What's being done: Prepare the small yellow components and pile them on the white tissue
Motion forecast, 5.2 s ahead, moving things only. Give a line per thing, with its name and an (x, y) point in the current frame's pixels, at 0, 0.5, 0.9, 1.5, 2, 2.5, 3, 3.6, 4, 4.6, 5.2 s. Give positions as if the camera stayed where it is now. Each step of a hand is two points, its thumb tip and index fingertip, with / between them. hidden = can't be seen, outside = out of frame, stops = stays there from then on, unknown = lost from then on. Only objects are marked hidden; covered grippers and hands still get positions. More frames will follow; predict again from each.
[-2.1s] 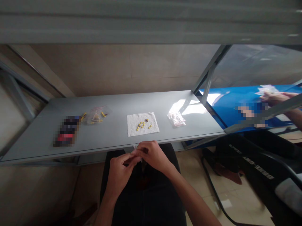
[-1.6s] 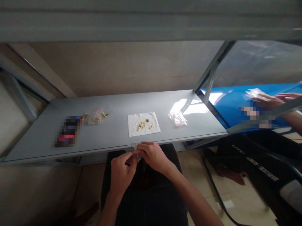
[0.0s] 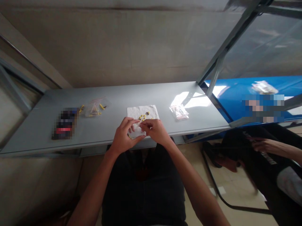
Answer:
small clear zip bag: (136, 130) (134, 113) (144, 111) (147, 113) (148, 110) (142, 107) (136, 107) (137, 106) (138, 107) (178, 112) hidden
left hand: (145, 135)/(140, 122) (135, 118)/(137, 112) (135, 118)/(138, 113) (137, 115)/(139, 118) (138, 113)/(145, 115) (137, 113)/(147, 105) (132, 105)/(133, 103) (132, 102)/(132, 102) (129, 102)/(128, 100) (132, 123)/(134, 118) (113, 117)/(115, 114)
right hand: (140, 125)/(140, 130) (165, 109)/(162, 110) (156, 112)/(152, 112) (154, 114)/(150, 114) (155, 114)/(151, 113) (141, 109)/(139, 103) (142, 108)/(139, 109) (145, 109)/(142, 108) (144, 106)/(143, 108) (182, 105)/(180, 105) (187, 108)/(189, 105)

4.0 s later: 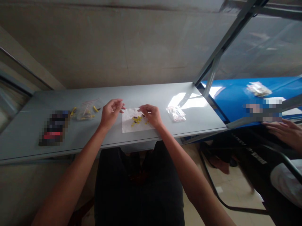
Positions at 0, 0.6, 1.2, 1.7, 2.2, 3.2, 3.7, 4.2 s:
small clear zip bag: (134, 109) (175, 113) hidden hidden hidden hidden hidden hidden
small clear zip bag: hidden hidden hidden (84, 117) (96, 125) (121, 135) (118, 132) (125, 129)
left hand: (124, 104)/(123, 102) (127, 126)/(129, 121) (106, 120)/(109, 117) (84, 117)/(84, 114) (92, 118)/(92, 117) (121, 133)/(121, 135) (113, 129)/(113, 133) (129, 137)/(126, 118)
right hand: (140, 109)/(139, 109) (178, 107)/(177, 107) (184, 109)/(186, 107) (171, 117)/(168, 112) (144, 120)/(137, 115) (117, 128)/(124, 133) (122, 131)/(125, 134) (127, 127)/(126, 130)

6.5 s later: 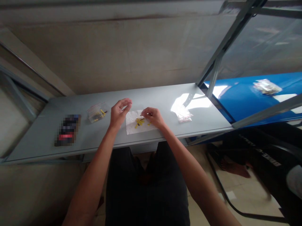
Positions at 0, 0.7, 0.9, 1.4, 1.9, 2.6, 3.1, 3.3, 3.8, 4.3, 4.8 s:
small clear zip bag: (136, 110) (147, 108) (170, 111) (182, 117) hidden hidden hidden hidden hidden hidden hidden
small clear zip bag: hidden hidden hidden hidden (90, 118) (90, 125) (128, 145) (128, 144) (133, 142) stops
left hand: (132, 106)/(130, 101) (125, 118)/(128, 116) (108, 118)/(111, 115) (99, 120)/(101, 113) (96, 118)/(97, 117) (94, 120)/(89, 121) (126, 141)/(127, 138) (130, 144)/(129, 136) (132, 142)/(134, 144) (127, 141)/(129, 146) (138, 148)/(131, 126)
right hand: (142, 114)/(142, 115) (150, 109)/(151, 109) (170, 109)/(168, 105) (186, 111)/(187, 105) (176, 113)/(178, 109) (175, 117)/(172, 110) (126, 138)/(129, 144) (129, 137)/(131, 142) (130, 136)/(136, 141) (132, 141)/(137, 145) (136, 137)/(134, 140)

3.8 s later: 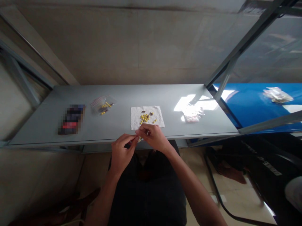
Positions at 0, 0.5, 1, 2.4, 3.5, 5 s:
small clear zip bag: (139, 137) (136, 136) (138, 136) (137, 106) (139, 108) (180, 110)
left hand: (139, 138)/(140, 139) (133, 136)/(134, 141) (144, 143)/(139, 121) (133, 106)/(131, 98) (137, 103)/(136, 98) (133, 108)/(135, 106)
right hand: (136, 131)/(141, 137) (139, 137)/(143, 141) (144, 132)/(141, 136) (146, 111)/(144, 106) (146, 110)/(143, 109) (177, 110)/(177, 104)

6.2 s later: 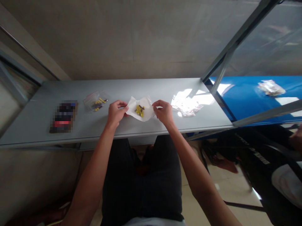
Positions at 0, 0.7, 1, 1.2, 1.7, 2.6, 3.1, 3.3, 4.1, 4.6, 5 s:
small clear zip bag: hidden (91, 102) (91, 101) (93, 104) (123, 117) (123, 126) (120, 126) (117, 121) (131, 106) (134, 103) (132, 102)
left hand: (129, 107)/(127, 105) (99, 111)/(98, 106) (90, 106)/(90, 104) (93, 108)/(90, 106) (119, 119)/(118, 118) (123, 128)/(123, 127) (119, 125)/(120, 127) (113, 121)/(115, 124) (129, 109)/(121, 96) (129, 102)/(128, 95) (123, 94)/(126, 91)
right hand: (156, 108)/(152, 106) (173, 105)/(172, 102) (175, 105)/(174, 101) (165, 107)/(161, 104) (128, 111)/(125, 104) (121, 122)/(124, 127) (120, 120)/(124, 125) (121, 120)/(124, 125) (141, 105)/(141, 103) (144, 104)/(140, 99) (143, 104)/(142, 106)

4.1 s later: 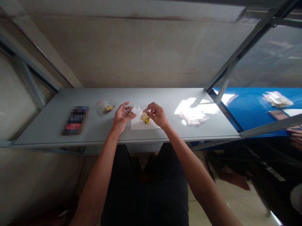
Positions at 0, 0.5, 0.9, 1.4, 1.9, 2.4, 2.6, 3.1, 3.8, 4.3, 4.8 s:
small clear zip bag: (138, 112) (141, 110) (139, 109) (140, 108) (159, 109) (190, 119) hidden hidden hidden hidden hidden
small clear zip bag: hidden hidden hidden hidden (102, 105) (102, 107) (101, 108) (129, 121) (127, 137) (133, 137) (131, 138)
left hand: (136, 115)/(129, 103) (136, 109)/(135, 102) (132, 101)/(134, 99) (132, 103)/(131, 100) (108, 113)/(109, 108) (98, 108)/(100, 107) (95, 110)/(95, 110) (125, 121)/(124, 122) (134, 137)/(129, 132) (135, 144)/(136, 147) (128, 140)/(128, 146)
right hand: (147, 112)/(148, 110) (150, 111)/(146, 106) (149, 111)/(148, 113) (149, 110)/(147, 112) (163, 104)/(161, 105) (195, 113)/(195, 114) (194, 111)/(194, 108) (137, 127)/(138, 125) (127, 133)/(132, 137) (129, 138)/(137, 146) (131, 136)/(142, 145)

